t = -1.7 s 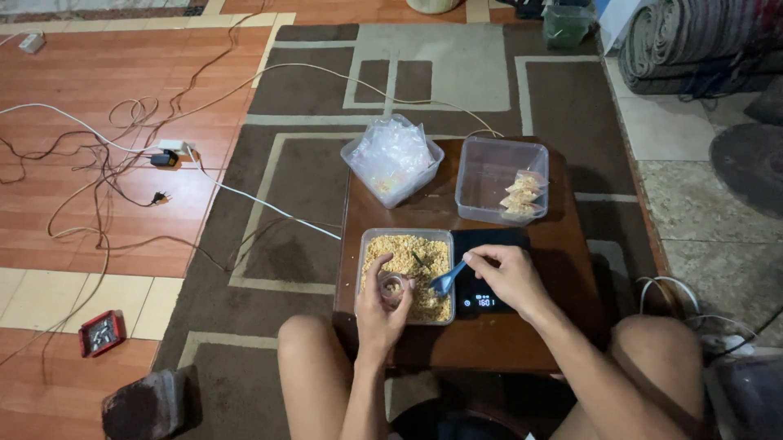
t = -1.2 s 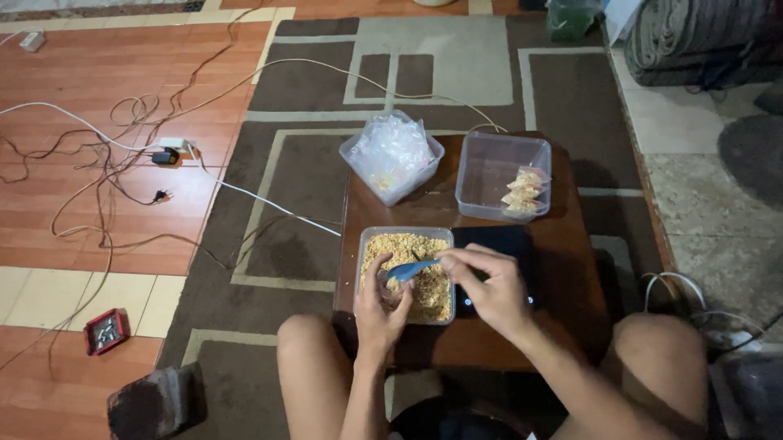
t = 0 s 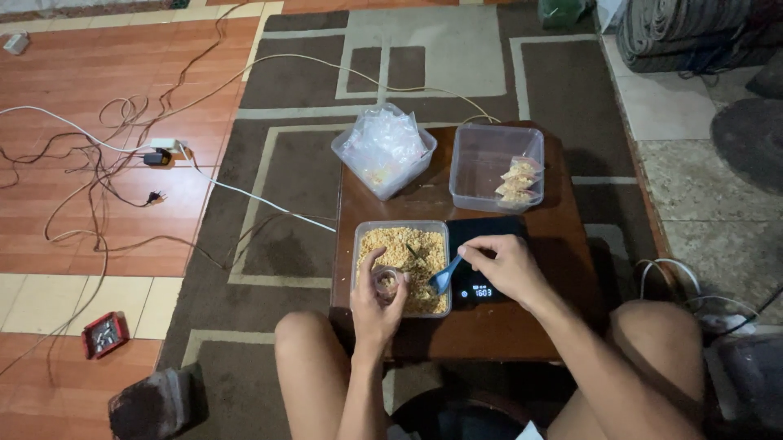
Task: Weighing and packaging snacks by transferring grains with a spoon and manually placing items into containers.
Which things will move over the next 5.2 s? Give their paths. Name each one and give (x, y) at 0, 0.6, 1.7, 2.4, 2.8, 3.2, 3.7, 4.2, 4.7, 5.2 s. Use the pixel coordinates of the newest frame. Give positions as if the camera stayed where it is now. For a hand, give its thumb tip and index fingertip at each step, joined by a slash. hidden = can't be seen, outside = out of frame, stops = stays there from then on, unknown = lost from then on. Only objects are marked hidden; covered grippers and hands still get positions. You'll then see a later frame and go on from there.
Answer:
blue plastic spoon: (445, 276) (420, 249) (441, 276) (406, 261) (443, 270) (436, 288) (445, 279) (439, 287) (434, 293) (431, 291)
right hand: (468, 253)/(462, 254) (455, 237)/(450, 233) (466, 254)/(460, 255) (443, 251)/(435, 245) (460, 253)/(454, 250) (457, 269)/(450, 269) (462, 262)/(456, 260) (459, 268)/(453, 265) (454, 272)/(447, 271) (450, 271)/(444, 268)

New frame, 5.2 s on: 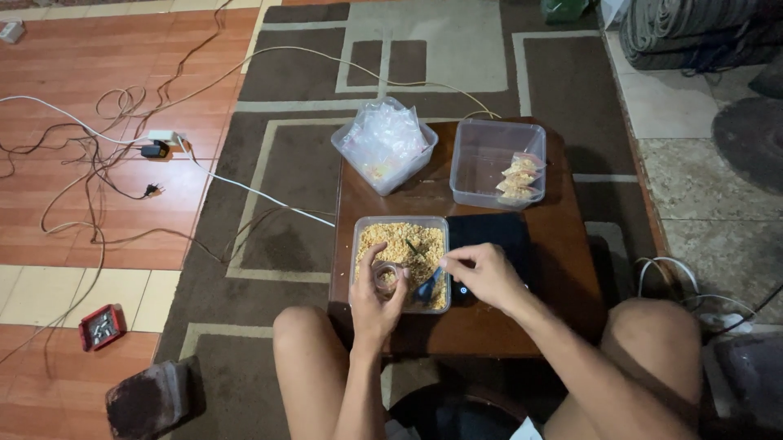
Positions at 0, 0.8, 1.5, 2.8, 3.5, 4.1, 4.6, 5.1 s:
blue plastic spoon: (429, 285) (435, 242) (435, 277) (436, 250) (433, 281) (431, 283) (439, 271) (436, 249)
left hand: (408, 273)/(386, 243) (408, 273)/(386, 245) (406, 272)/(386, 244) (406, 274)/(386, 245) (390, 269)/(369, 240) (399, 273)/(375, 242) stops
right hand: (449, 265)/(442, 263) (467, 227)/(461, 228) (454, 256)/(449, 254) (465, 231)/(461, 232) (452, 260)/(446, 258) (452, 262)/(447, 261) (460, 252)/(458, 251) (465, 231)/(462, 231)

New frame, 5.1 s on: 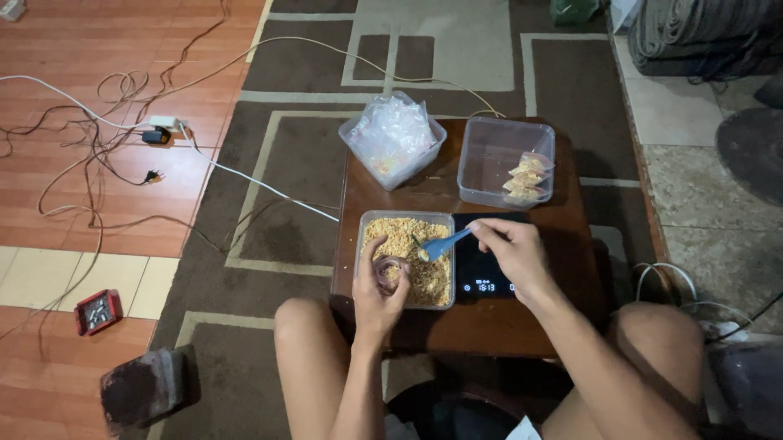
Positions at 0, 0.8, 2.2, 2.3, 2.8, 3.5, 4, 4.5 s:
blue plastic spoon: (442, 244) (439, 278) (452, 270) stops
small plastic bag of grains: (390, 275) (377, 274) (434, 235) (438, 234) (462, 213) (548, 139) (543, 151) (545, 150)
left hand: (408, 270)/(385, 236) (390, 264)/(362, 234) (454, 261)/(441, 246) (456, 261)/(444, 240) (439, 264)/(440, 216) (429, 256)/(426, 228) stops
right hand: (471, 227)/(468, 227) (463, 254)/(460, 252) (445, 236)/(437, 229) (446, 236)/(444, 232) (483, 197)/(476, 197) (564, 134)/(563, 124) (568, 149)/(564, 148) (575, 141)/(565, 143)

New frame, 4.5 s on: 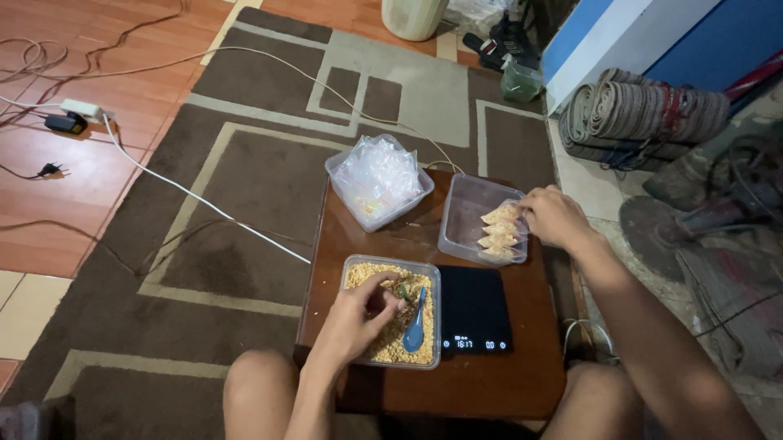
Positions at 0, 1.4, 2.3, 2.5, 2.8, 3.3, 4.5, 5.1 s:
empty clear plastic bag: hidden hidden hidden hidden hidden hidden (488, 305) (463, 340)
left hand: (399, 308)/(398, 281) (400, 309)/(406, 302) (406, 322)/(389, 319) (408, 314)/(395, 312) (405, 311)/(396, 306) (413, 314)/(398, 313) (438, 327)/(435, 315) (478, 357)/(474, 300)
right hand: (531, 211)/(521, 211) (629, 425)/(636, 404) (615, 370)/(607, 378) (550, 337)/(566, 345) (431, 215)/(440, 216) (390, 194)/(396, 189) (508, 323)/(496, 327) (477, 349)/(462, 331)

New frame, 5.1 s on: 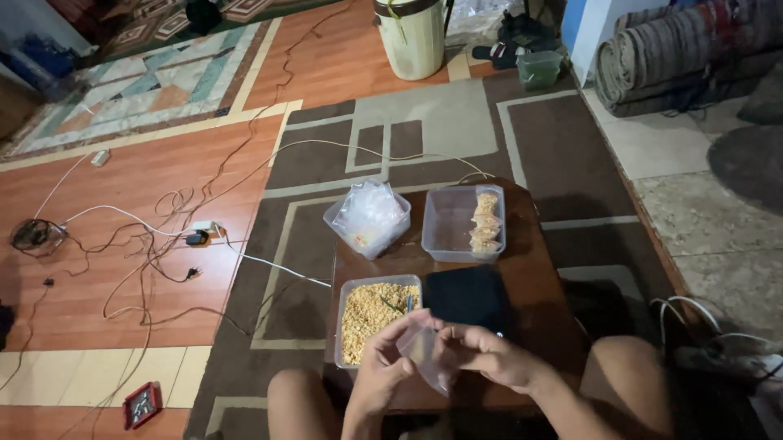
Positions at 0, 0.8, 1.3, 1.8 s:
left hand: (417, 367)/(428, 315) (416, 374)/(431, 326) (431, 362)/(424, 333) (433, 353)/(431, 336)
right hand: (456, 364)/(440, 348) (453, 375)/(426, 340) (472, 322)/(456, 298) (458, 362)/(444, 338)

